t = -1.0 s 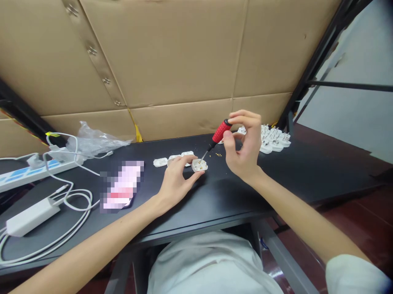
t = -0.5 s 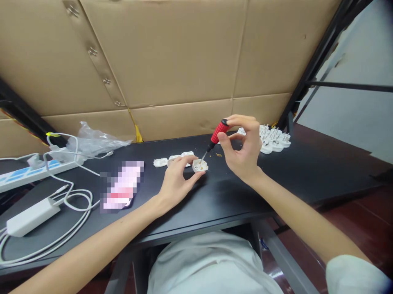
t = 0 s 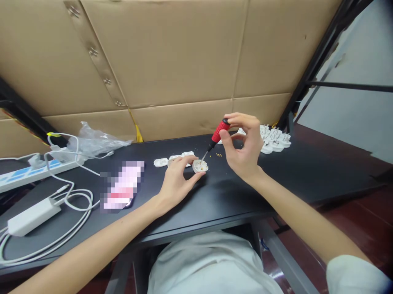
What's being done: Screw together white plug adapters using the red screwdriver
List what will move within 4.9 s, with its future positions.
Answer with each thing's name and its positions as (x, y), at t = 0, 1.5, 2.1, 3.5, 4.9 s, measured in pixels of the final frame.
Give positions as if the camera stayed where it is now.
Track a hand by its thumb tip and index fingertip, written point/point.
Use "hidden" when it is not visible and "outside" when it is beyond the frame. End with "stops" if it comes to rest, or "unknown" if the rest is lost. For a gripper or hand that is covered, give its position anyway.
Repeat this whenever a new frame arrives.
right hand: (220, 133)/(228, 124) (231, 131)/(226, 120) (226, 133)/(230, 125) (219, 134)/(226, 121) (226, 133)/(220, 116)

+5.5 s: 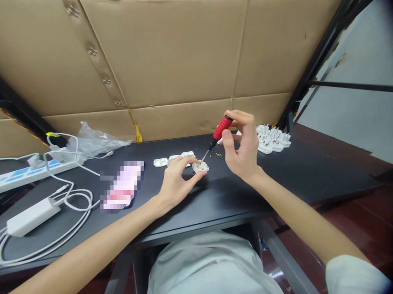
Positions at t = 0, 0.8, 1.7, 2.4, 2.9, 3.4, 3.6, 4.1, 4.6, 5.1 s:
right hand: (224, 133)/(225, 115) (216, 136)/(235, 123) (226, 133)/(224, 115) (228, 130)/(227, 117) (220, 134)/(227, 120) (216, 135)/(227, 121) (224, 133)/(225, 119) (223, 132)/(227, 117) (232, 131)/(225, 120) (227, 132)/(227, 122)

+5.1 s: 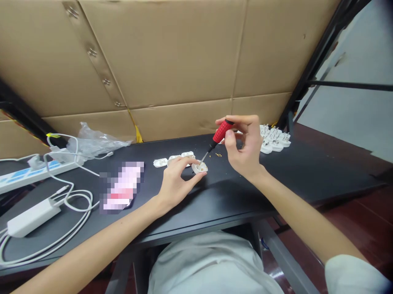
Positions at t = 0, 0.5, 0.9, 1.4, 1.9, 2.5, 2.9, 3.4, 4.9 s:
red screwdriver: (219, 136) (221, 138) (220, 140) (224, 144) (222, 143) (223, 143) (219, 146) (218, 140) (227, 143)
white plug adapter: (200, 168) (200, 168) (199, 167) (199, 167) (199, 166) (199, 166) (198, 166) (195, 168) (192, 169)
left hand: (204, 172)/(199, 166) (204, 172)/(199, 166) (202, 171)/(198, 166) (203, 172)/(199, 166) (202, 170)/(198, 166) (202, 170)/(197, 167) (200, 171)/(196, 169) (195, 173)/(198, 164) (195, 163)/(196, 165)
right hand: (227, 132)/(227, 122) (219, 132)/(226, 118) (216, 131)/(222, 130) (224, 129)/(222, 136) (222, 127)/(228, 136) (220, 128)/(231, 140) (212, 136)/(224, 142) (209, 133)/(219, 137) (228, 126)/(231, 137)

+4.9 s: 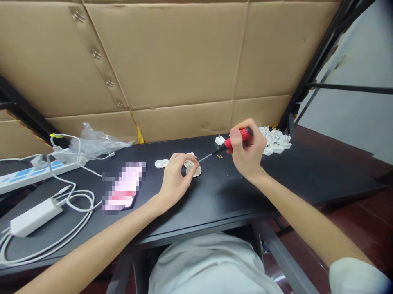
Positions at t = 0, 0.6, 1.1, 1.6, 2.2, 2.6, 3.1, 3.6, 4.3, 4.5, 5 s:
red screwdriver: (228, 144) (228, 144) (227, 145) (224, 144) (229, 143) (224, 148) (220, 152) (219, 153) (219, 152) (218, 150) (215, 147)
white plug adapter: (193, 169) (194, 169) (194, 169) (194, 170) (195, 169) (197, 169) (199, 168) (201, 169) (201, 169) stops
left hand: (196, 164)/(197, 165) (199, 164)/(199, 168) (198, 164)/(199, 168) (199, 165)/(199, 168) (196, 178)/(195, 173) (196, 178)/(197, 170) (198, 175)/(196, 167) (200, 177)/(198, 165) (202, 176)/(202, 166) (201, 175)/(200, 164) (202, 174)/(199, 162)
right hand: (230, 127)/(232, 139) (230, 128)/(233, 139) (227, 130)/(231, 140) (222, 131)/(222, 145) (229, 128)/(229, 145) (222, 135)/(225, 150) (215, 141)/(221, 153) (213, 143)/(220, 155) (211, 144)/(219, 138) (217, 143)/(216, 141) (210, 144)/(215, 131)

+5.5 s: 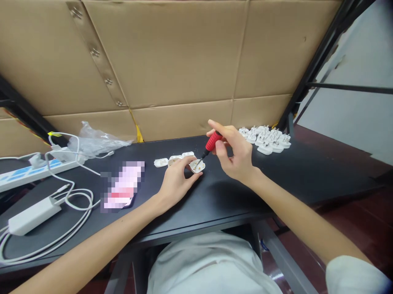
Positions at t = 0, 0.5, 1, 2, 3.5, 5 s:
right hand: (219, 143)/(208, 125) (218, 141)/(212, 130) (211, 144)/(215, 135) (212, 142)/(218, 138) (213, 143)/(216, 137) (221, 141)/(213, 135)

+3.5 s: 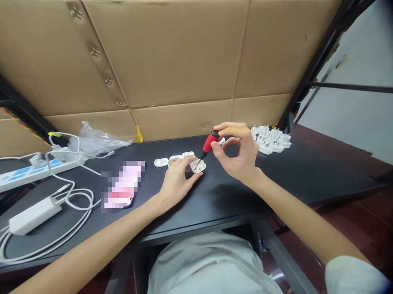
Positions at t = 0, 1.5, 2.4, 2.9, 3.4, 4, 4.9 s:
right hand: (213, 143)/(216, 136) (221, 141)/(213, 135) (214, 143)/(217, 137) (220, 141)/(214, 136) (215, 144)/(216, 137) stops

